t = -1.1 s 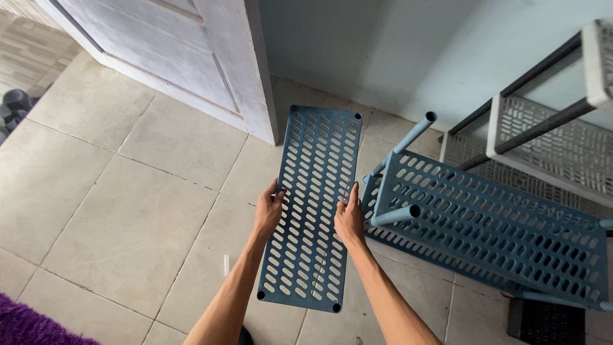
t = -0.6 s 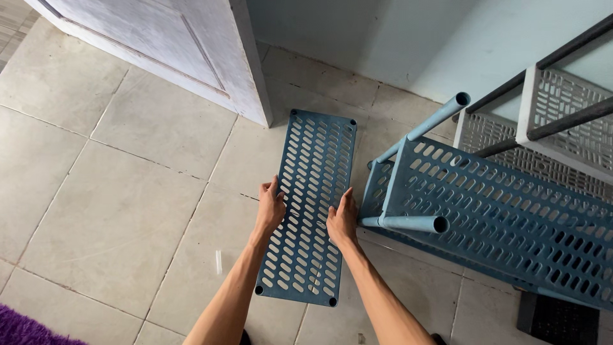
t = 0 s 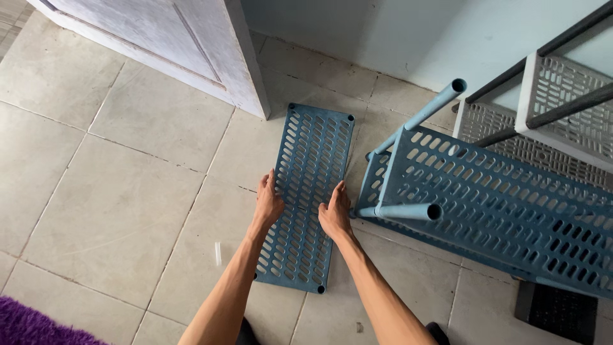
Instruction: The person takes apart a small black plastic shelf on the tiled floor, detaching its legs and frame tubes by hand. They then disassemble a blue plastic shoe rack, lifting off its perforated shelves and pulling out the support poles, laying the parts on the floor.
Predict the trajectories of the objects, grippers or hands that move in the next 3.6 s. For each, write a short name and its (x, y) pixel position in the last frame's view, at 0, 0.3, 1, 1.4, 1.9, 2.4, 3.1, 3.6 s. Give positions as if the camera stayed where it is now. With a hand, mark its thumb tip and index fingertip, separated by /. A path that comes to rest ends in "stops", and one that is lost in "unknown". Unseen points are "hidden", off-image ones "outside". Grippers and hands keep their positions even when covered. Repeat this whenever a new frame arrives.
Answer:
left hand: (276, 198)/(271, 170) (290, 197)/(288, 169) (395, 223)/(396, 189) (405, 226)/(410, 208) (367, 200)/(380, 175) (355, 207)/(373, 207) (377, 238)/(392, 210) (408, 233)/(416, 216)
right hand: (322, 203)/(343, 182) (322, 214)/(339, 188) (412, 255)/(429, 226) (440, 266)/(457, 240) (399, 245)/(418, 214) (388, 203)/(382, 219) (400, 250)/(431, 206) (404, 239)/(423, 208)

